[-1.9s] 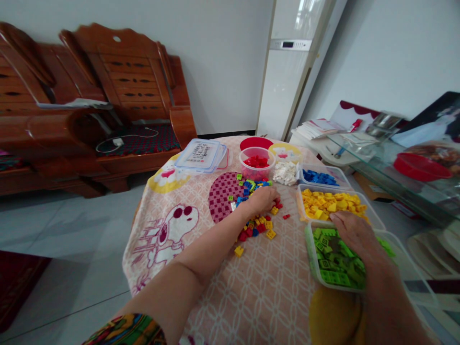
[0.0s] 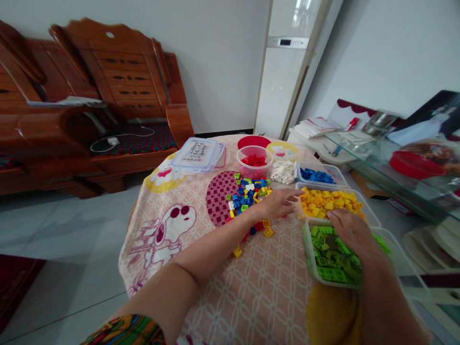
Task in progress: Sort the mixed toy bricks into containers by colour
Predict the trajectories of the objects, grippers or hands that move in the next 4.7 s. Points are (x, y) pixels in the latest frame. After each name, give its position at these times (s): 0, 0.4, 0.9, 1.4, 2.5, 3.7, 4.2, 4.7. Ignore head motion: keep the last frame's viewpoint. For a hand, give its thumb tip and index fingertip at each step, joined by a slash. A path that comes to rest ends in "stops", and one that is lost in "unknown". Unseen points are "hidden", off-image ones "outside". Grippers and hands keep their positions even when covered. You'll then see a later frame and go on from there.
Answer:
left hand: (294, 209)/(306, 195) (273, 194)/(281, 189) (269, 198)/(272, 195) (273, 195)/(276, 195) (272, 189)/(276, 188) (278, 197)/(282, 196) (306, 211)/(315, 210) (308, 216)/(319, 215)

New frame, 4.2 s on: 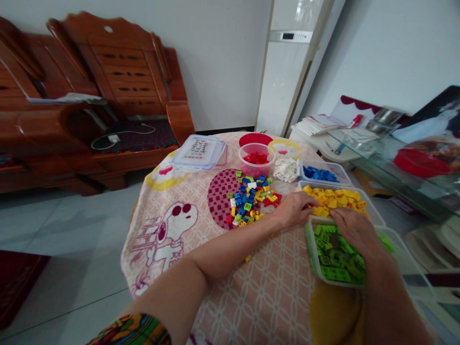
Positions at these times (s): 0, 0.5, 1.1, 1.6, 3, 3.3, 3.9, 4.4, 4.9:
left hand: (309, 210)/(318, 209) (311, 214)/(322, 214) (274, 198)/(275, 197) (274, 197)/(278, 195) (284, 191)/(295, 186) (271, 191)/(274, 191) (269, 200)/(271, 201) (273, 198)/(275, 198) (302, 207)/(309, 204)

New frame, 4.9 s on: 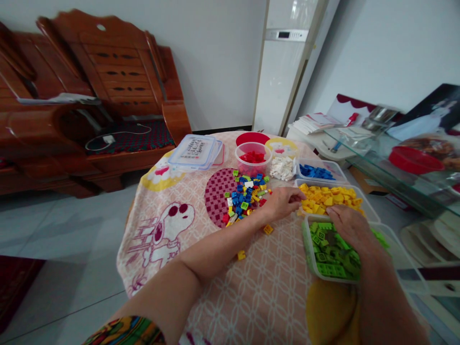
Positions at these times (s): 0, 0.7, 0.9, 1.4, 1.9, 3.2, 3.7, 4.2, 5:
pile of mixed toy bricks: (247, 197) (247, 197) (247, 197) (247, 197) (260, 209) (261, 199) stops
left hand: (299, 205)/(305, 202) (296, 206)/(306, 204) (294, 204)/(307, 195) (285, 190)/(295, 186) (256, 230)/(252, 194) (261, 181)/(259, 177) (242, 177)/(241, 173) (262, 187)/(264, 184) (275, 219)/(279, 200)
right hand: (328, 209)/(327, 217) (322, 209)/(310, 206) (311, 212)/(302, 210) (316, 210)/(308, 212) (315, 209)/(313, 219) stops

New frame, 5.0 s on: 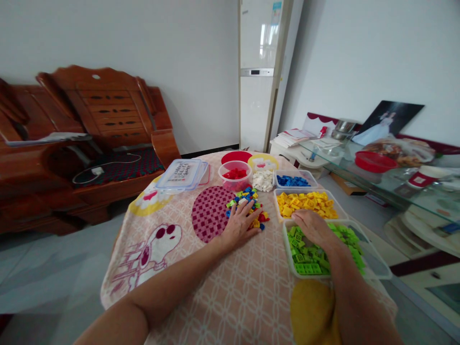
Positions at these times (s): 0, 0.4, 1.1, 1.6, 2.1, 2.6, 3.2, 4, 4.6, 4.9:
left hand: (260, 230)/(262, 210) (257, 194)/(260, 189) (258, 203)/(263, 203) (258, 203)/(263, 206) (261, 198)/(269, 196) (268, 197)/(275, 190) (250, 208)/(256, 205) (277, 207)/(281, 201) (260, 203)/(264, 201) (260, 213)/(262, 212)

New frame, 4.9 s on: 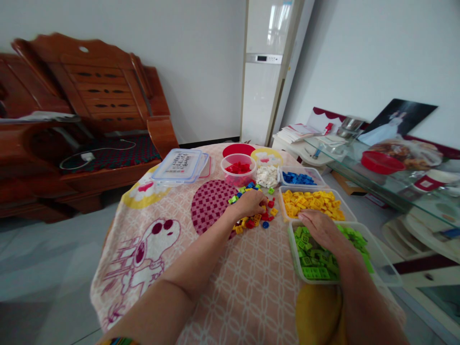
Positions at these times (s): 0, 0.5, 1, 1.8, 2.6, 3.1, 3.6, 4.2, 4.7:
left hand: (263, 211)/(266, 210) (274, 205)/(279, 201) (278, 203)/(287, 194) (271, 213)/(276, 212) (283, 204)/(286, 198) (281, 208)/(287, 204) (255, 213)/(257, 213) (261, 217)/(266, 213) (281, 210)/(283, 207)

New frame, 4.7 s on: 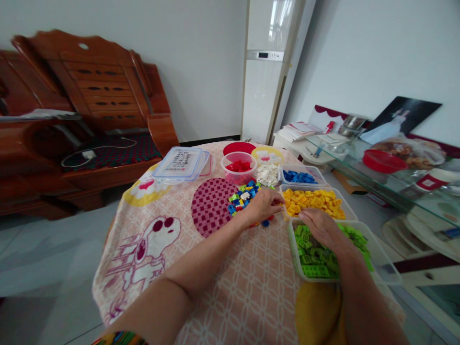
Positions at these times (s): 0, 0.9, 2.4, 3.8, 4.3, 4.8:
yellow toy brick: (283, 206) (295, 209) hidden hidden hidden hidden
left hand: (281, 208)/(284, 206) (292, 214)/(296, 206) (251, 208)/(257, 211) (290, 207)/(293, 202) (280, 204)/(286, 198) (250, 199)/(252, 200)
right hand: (300, 213)/(299, 223) (301, 214)/(300, 223) (301, 214)/(302, 224) (303, 212)/(300, 219) (301, 213)/(292, 205) (297, 217)/(290, 209)

